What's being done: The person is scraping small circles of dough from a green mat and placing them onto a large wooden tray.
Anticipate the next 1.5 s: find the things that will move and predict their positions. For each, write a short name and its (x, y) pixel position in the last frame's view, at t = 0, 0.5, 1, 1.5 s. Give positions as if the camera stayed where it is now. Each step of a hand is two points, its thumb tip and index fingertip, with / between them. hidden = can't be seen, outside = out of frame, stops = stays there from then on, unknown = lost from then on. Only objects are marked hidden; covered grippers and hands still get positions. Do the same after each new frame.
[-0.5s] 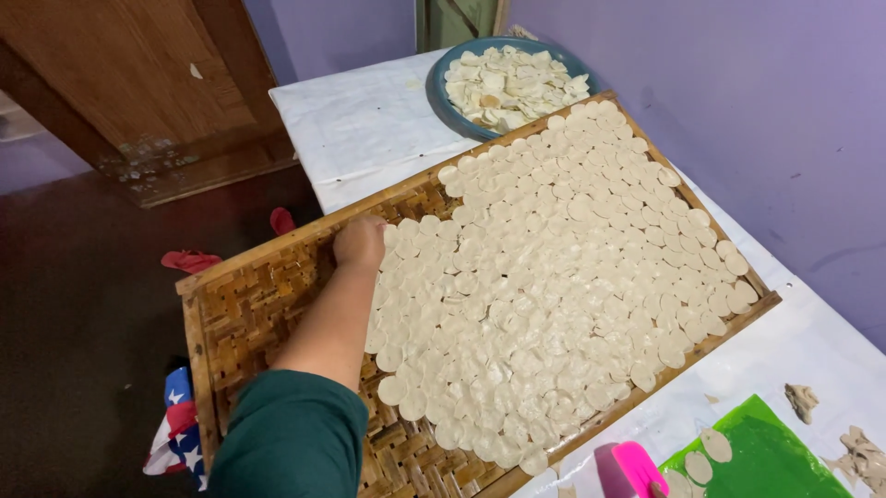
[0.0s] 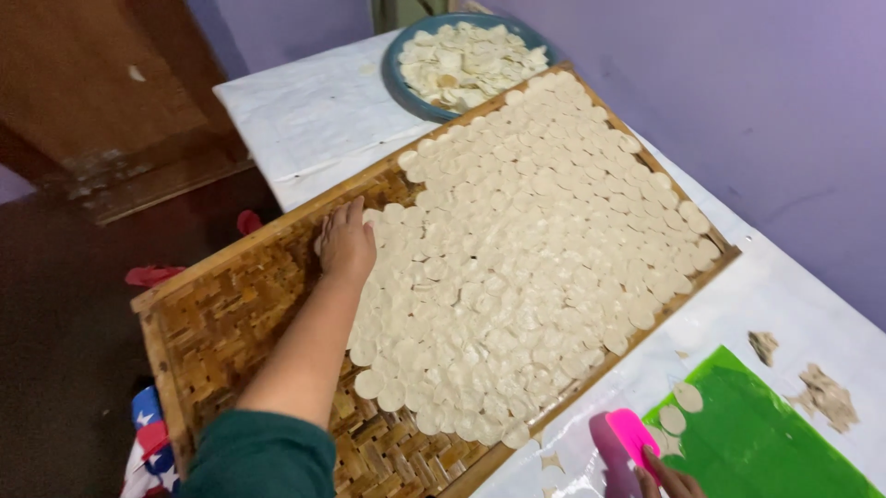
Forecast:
pink plastic scraper: (637, 443) (728, 463) (715, 436) (678, 412)
small dough circle: (688, 397) (688, 397) (688, 397) (645, 379)
left hand: (370, 224)/(358, 197) (509, 383)/(512, 344) (526, 427)/(537, 387) (537, 393)/(540, 365)
right hand: (641, 472)/(648, 452) (719, 471)/(729, 467) (708, 442)/(714, 444) (677, 441)/(682, 421)

